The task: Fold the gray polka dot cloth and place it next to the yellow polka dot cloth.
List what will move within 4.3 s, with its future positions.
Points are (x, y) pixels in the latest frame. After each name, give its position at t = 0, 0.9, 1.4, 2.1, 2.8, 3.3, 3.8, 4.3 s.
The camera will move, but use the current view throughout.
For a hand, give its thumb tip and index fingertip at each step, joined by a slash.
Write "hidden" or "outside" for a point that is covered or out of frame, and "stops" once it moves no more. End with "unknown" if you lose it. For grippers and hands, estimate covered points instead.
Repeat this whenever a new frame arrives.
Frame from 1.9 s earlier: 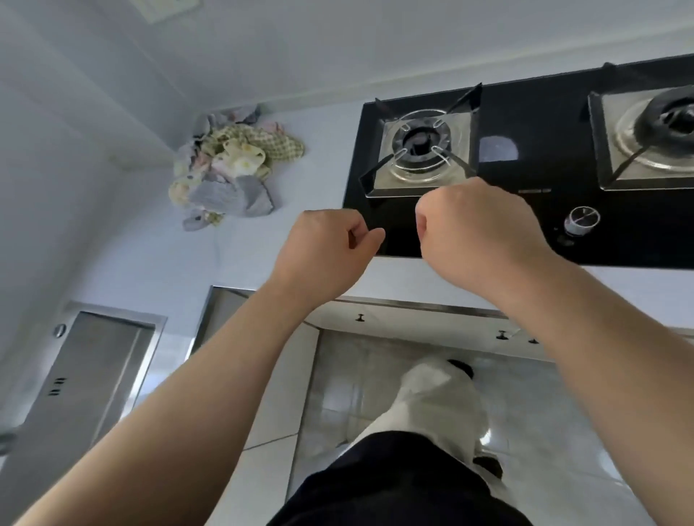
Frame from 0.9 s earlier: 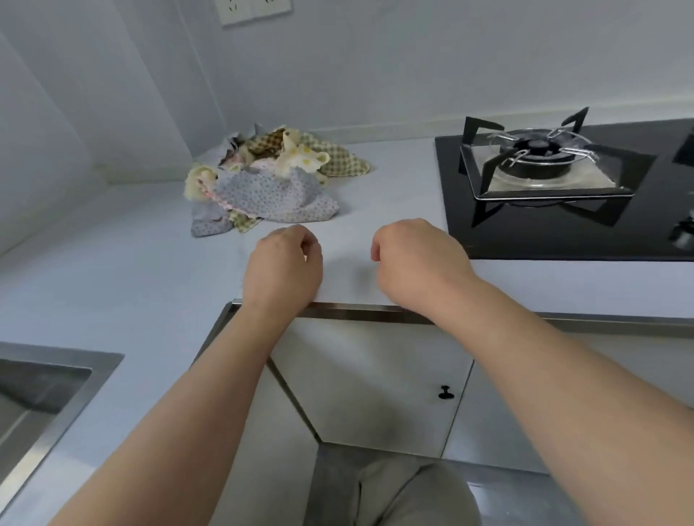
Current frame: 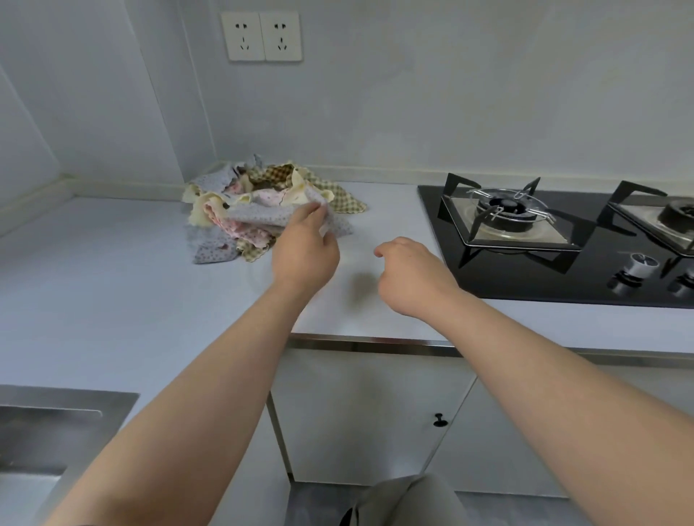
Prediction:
gray polka dot cloth with strawberry: (280, 216) (444, 276) (417, 263) (372, 237) (365, 207) (369, 280) (365, 269) (365, 275)
left hand: (326, 230)/(321, 202) (408, 217)/(416, 200) (385, 190)/(362, 198) (319, 179)/(299, 198) (285, 200)/(295, 190) (302, 278)/(305, 268) (309, 246)/(307, 229) (313, 260)/(319, 238)
right hand: (397, 273)/(380, 254) (433, 224)/(426, 204) (423, 224)/(441, 195) (429, 170)/(437, 169) (418, 212)/(416, 206) (426, 307)/(424, 293) (425, 241)/(420, 244) (413, 258)/(416, 252)

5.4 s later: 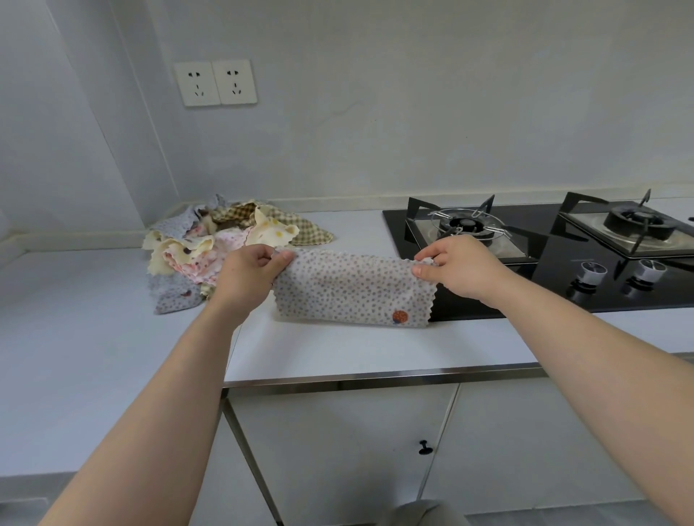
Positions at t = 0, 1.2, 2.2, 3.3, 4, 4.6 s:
gray polka dot cloth with strawberry: (354, 289) (329, 292) (333, 308) (331, 309) (328, 312) (337, 296)
left hand: (290, 249)/(283, 269) (268, 264)/(265, 265) (312, 287)/(310, 274) (276, 302)/(267, 297) (269, 293)/(266, 288) (275, 258)/(291, 254)
right hand: (410, 269)/(412, 260) (387, 269)/(392, 273) (353, 294)/(350, 278) (372, 290)/(389, 270) (366, 284)/(369, 282) (379, 261)/(361, 269)

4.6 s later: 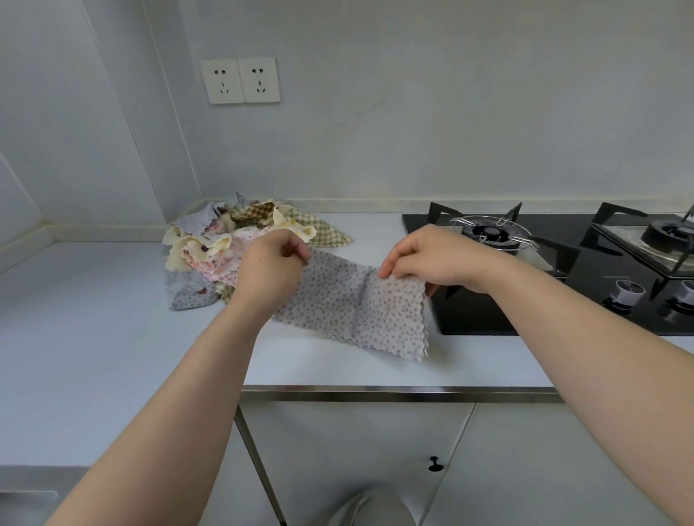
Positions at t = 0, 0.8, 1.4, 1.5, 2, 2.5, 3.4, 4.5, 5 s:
gray polka dot cloth with strawberry: (352, 304) (359, 292) (325, 305) (327, 308) (355, 280) (350, 281) (341, 293) (314, 282) (319, 281)
left hand: (290, 261)/(307, 258) (356, 243)/(356, 243) (321, 254)/(329, 254) (324, 255)/(331, 255) (310, 242)/(308, 232) (310, 255)/(330, 251) (326, 254)/(327, 263) (283, 261)/(283, 261) (282, 257)/(281, 254)
right hand: (398, 270)/(379, 278) (362, 263)/(374, 270) (339, 311)/(359, 289) (335, 304)/(355, 294) (376, 256)/(403, 267) (368, 252)/(388, 261) (355, 281)/(365, 297) (338, 326)/(348, 295) (328, 313)/(338, 298)

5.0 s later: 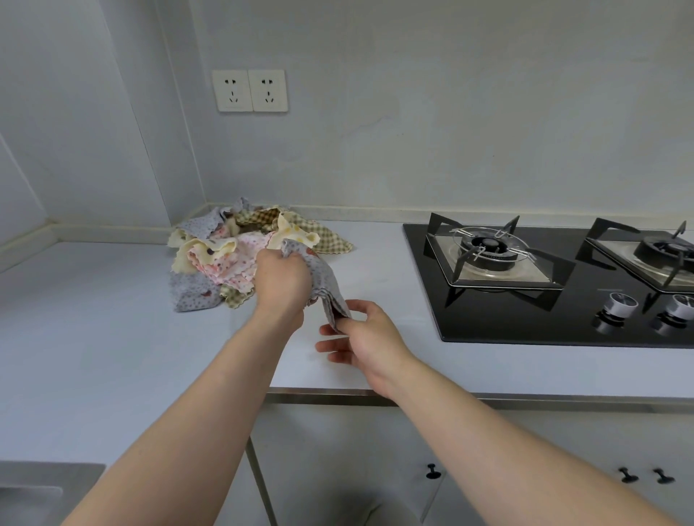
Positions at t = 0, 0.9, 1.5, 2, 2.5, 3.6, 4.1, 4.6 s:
gray polka dot cloth with strawberry: (324, 286) (369, 298) (455, 330) (661, 344) outside outside outside outside
left hand: (289, 262)/(288, 259) (348, 257)/(351, 264) (426, 278)/(425, 292) (634, 291)/(636, 305) outside outside outside outside
right hand: (332, 318)/(342, 304) (404, 280)/(381, 299) (508, 294)/(486, 309) outside outside outside outside outside

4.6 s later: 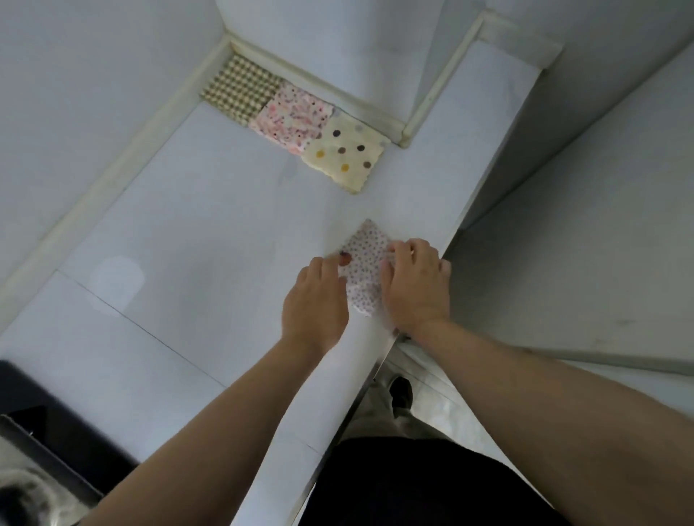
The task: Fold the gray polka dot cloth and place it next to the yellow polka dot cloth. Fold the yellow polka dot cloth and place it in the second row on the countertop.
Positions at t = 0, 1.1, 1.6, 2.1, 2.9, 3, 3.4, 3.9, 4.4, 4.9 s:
gray polka dot cloth with strawberry: (367, 266) (408, 180) (405, 184) (405, 184) (405, 184) (405, 184) hidden hidden hidden hidden
left hand: (339, 275)/(335, 258) (372, 199)/(400, 176) (342, 231)/(364, 214) (263, 428)/(277, 392) outside outside outside outside outside outside
right hand: (386, 262)/(392, 252) (414, 213)/(424, 178) (417, 236)/(415, 220) (380, 362)/(370, 348) outside outside outside outside outside outside

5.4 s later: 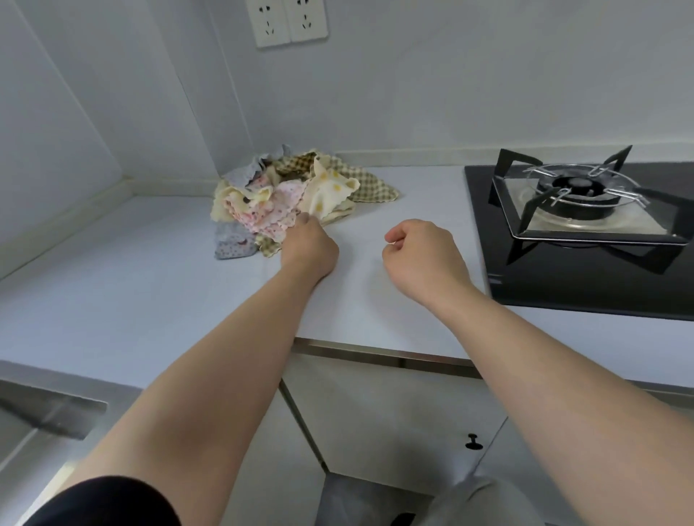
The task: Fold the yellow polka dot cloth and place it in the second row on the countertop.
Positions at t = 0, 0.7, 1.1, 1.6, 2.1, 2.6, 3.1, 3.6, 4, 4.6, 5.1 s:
yellow polka dot cloth: (325, 193) (367, 218) (375, 218) (390, 209) (377, 171) (380, 283) (382, 268) (387, 267) (386, 255) (390, 249) (385, 247)
left hand: (316, 242)/(312, 228) (347, 155)/(352, 114) (348, 121)/(361, 95) (320, 94)/(299, 129) (290, 108)/(304, 117) (306, 285)/(307, 299) (324, 250)/(324, 246) (328, 248)/(324, 242) (322, 245)/(326, 222) (330, 217)/(331, 225) (328, 224)/(331, 211)
right hand: (396, 241)/(389, 232) (375, 207)/(401, 138) (432, 173)/(430, 158) (475, 116)/(479, 138) (483, 96)/(469, 101) (447, 276)/(440, 276) (443, 239)/(438, 237) (439, 244)/(444, 230) (435, 234)/(437, 204) (446, 221)/(452, 196) (446, 217)/(450, 215)

